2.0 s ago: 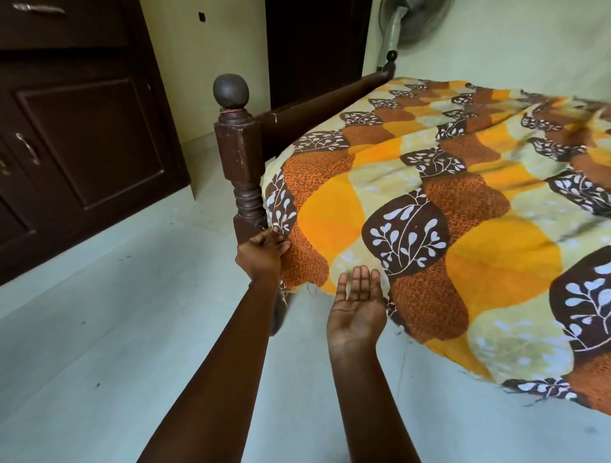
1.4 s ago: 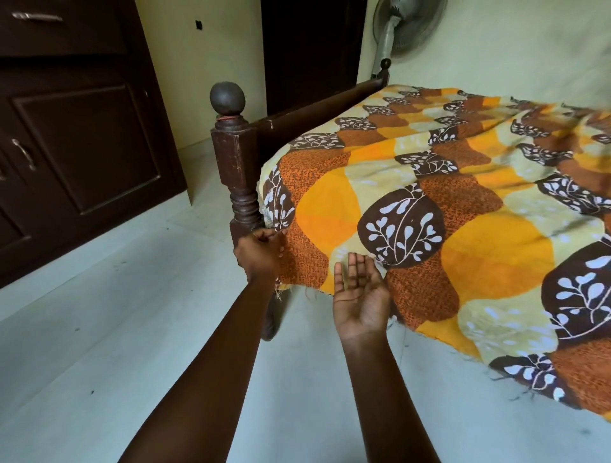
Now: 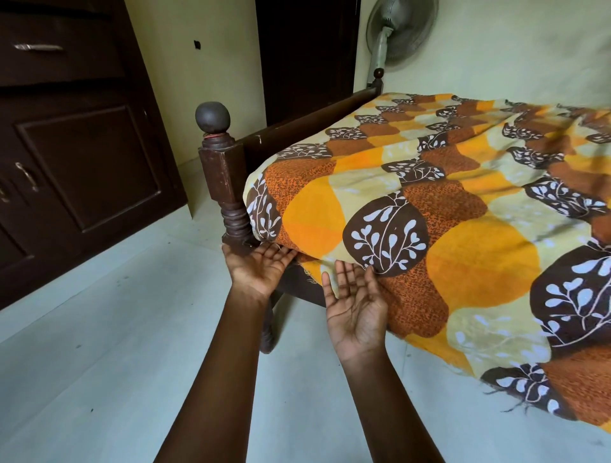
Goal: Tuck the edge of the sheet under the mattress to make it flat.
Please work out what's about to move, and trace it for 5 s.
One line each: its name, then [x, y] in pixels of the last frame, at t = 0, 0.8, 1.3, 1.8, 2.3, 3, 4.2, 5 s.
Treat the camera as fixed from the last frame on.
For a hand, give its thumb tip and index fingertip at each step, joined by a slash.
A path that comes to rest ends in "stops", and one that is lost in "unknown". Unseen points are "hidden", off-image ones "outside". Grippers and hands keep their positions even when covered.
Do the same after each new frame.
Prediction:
orange and brown patterned bedsheet: [444, 215] [524, 232] [562, 248] [580, 249] [580, 247] [565, 238] [555, 228] [568, 207]
left hand: [230, 238]/[278, 238] [379, 314]/[384, 313] [432, 333]/[416, 341] [404, 288]/[447, 302] [393, 292]/[443, 298] [404, 298]/[435, 295] [379, 281]/[410, 287] [537, 390]/[538, 377]
right hand: [363, 268]/[348, 258] [428, 358]/[418, 343] [492, 345]/[486, 349] [498, 349]/[507, 369] [535, 363]/[520, 354] [556, 315]/[551, 299] [510, 315]/[495, 301] outside

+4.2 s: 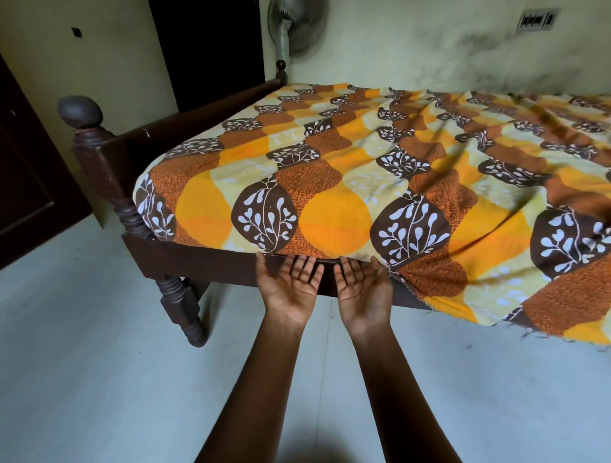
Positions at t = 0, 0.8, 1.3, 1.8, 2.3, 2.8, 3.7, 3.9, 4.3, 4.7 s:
orange and brown patterned bedsheet: [396, 186] [403, 169] [542, 185] [583, 176] outside outside outside outside outside outside
left hand: [266, 248]/[299, 250] [391, 308]/[396, 300] [585, 311]/[552, 313] [597, 352]/[580, 362] outside outside outside outside [563, 282]/[588, 288] [515, 277]/[569, 272]
right hand: [367, 256]/[355, 248] [504, 324]/[483, 330] [604, 331]/[581, 333] outside outside outside outside outside outside/[606, 326] outside

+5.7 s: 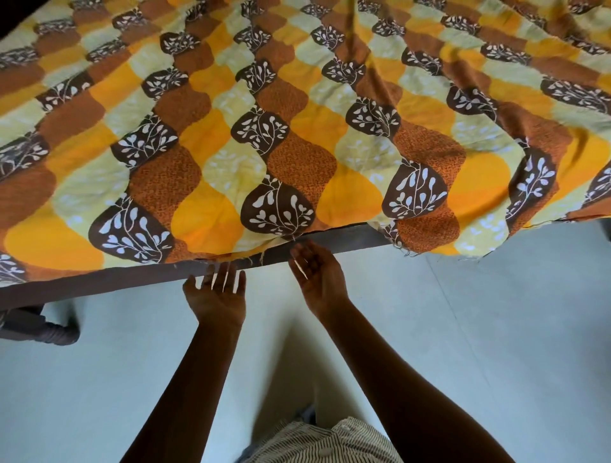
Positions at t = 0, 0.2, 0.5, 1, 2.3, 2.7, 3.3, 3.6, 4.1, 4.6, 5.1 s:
orange and brown patterned bedsheet: [310, 124] [300, 120] [291, 119] [278, 121] [304, 119] [361, 108] [407, 105] [469, 86] [509, 76] [519, 71] [533, 67]
left hand: [197, 266]/[221, 254] [183, 260]/[225, 238] [191, 237]/[223, 218] [140, 275]/[191, 249] [257, 251]/[268, 246] [398, 233]/[393, 240] [456, 262]/[467, 271] [580, 217]/[577, 230] outside outside outside
right hand: [312, 245]/[301, 238] [309, 221]/[292, 215] [310, 214]/[292, 211] [310, 221]/[292, 218] [331, 241]/[321, 239] [442, 248]/[436, 246] [502, 249]/[488, 243] [594, 210]/[584, 206] outside outside outside

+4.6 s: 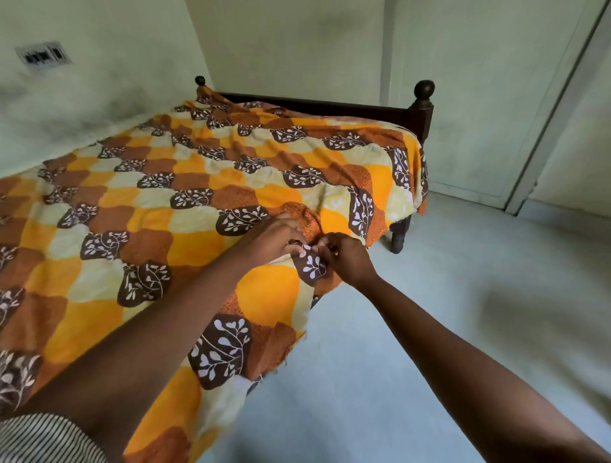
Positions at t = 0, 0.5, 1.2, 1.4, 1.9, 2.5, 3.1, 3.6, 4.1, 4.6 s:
orange and brown patterned bedsheet: [186, 224] [198, 214] [192, 239] [185, 250] [174, 259] [148, 274] [169, 265] [175, 267] [158, 273] [148, 277]
left hand: [301, 248]/[304, 240] [312, 238]/[315, 230] [276, 356]/[284, 358] [235, 368]/[247, 360] [213, 377]/[234, 349] [202, 377]/[223, 341] [224, 362]/[240, 338] [225, 389]/[225, 373] outside/[100, 462] outside/[104, 455]
right hand: [317, 245]/[320, 249] [320, 242]/[322, 244] [293, 330]/[298, 333] [275, 337]/[274, 342] [274, 332]/[276, 345] [286, 301]/[254, 310] [295, 308]/[278, 306] [282, 306]/[271, 303] [199, 403]/[184, 406] [192, 366]/[166, 368]

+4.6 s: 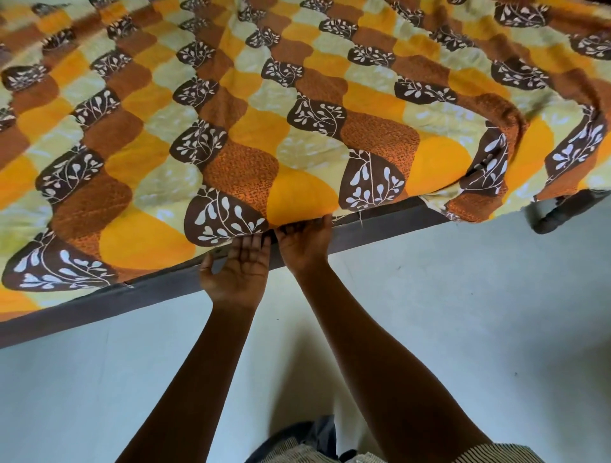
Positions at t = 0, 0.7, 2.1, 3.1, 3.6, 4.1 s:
orange and brown patterned bedsheet: [305, 119] [243, 105] [277, 186] [277, 186] outside outside
left hand: [219, 245]/[247, 229] [231, 170]/[228, 144] [329, 109]/[305, 140] outside outside outside
right hand: [322, 208]/[299, 199] [258, 160]/[256, 146] [410, 124]/[389, 118] outside outside outside

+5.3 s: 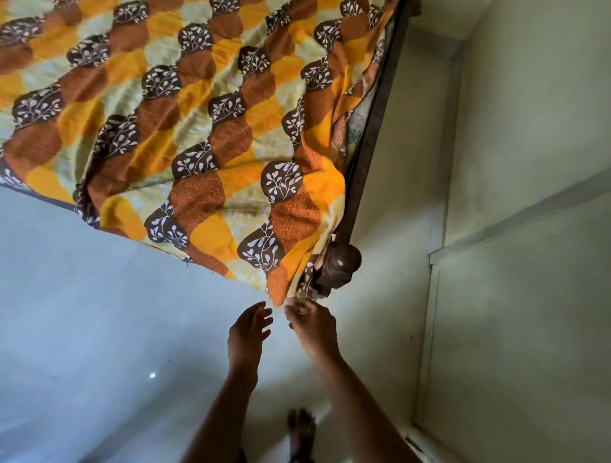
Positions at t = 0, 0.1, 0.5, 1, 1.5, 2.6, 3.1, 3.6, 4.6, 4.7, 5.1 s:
orange and brown patterned bedsheet: [200, 129] [202, 133] [213, 198] [237, 251] [227, 258] [213, 254] [213, 245] [204, 242] [201, 233] [200, 230] [192, 227]
left hand: [260, 311]/[267, 304] [260, 311]/[264, 306] [272, 304]/[276, 300] [296, 311]/[297, 314] [290, 306]/[299, 296] [260, 282]/[280, 274] [248, 278]/[279, 271] [244, 278]/[282, 269] [243, 268]/[272, 257] [242, 268]/[272, 256] [228, 267]/[234, 270]
right hand: [284, 305]/[286, 303] [294, 312]/[303, 308] [297, 296]/[306, 294] [296, 302]/[295, 294] [297, 296]/[298, 297] [304, 282]/[311, 302] [305, 286]/[301, 281] [318, 290]/[305, 277] [306, 282]/[299, 268] [306, 274]/[299, 260] [283, 289]/[284, 276]

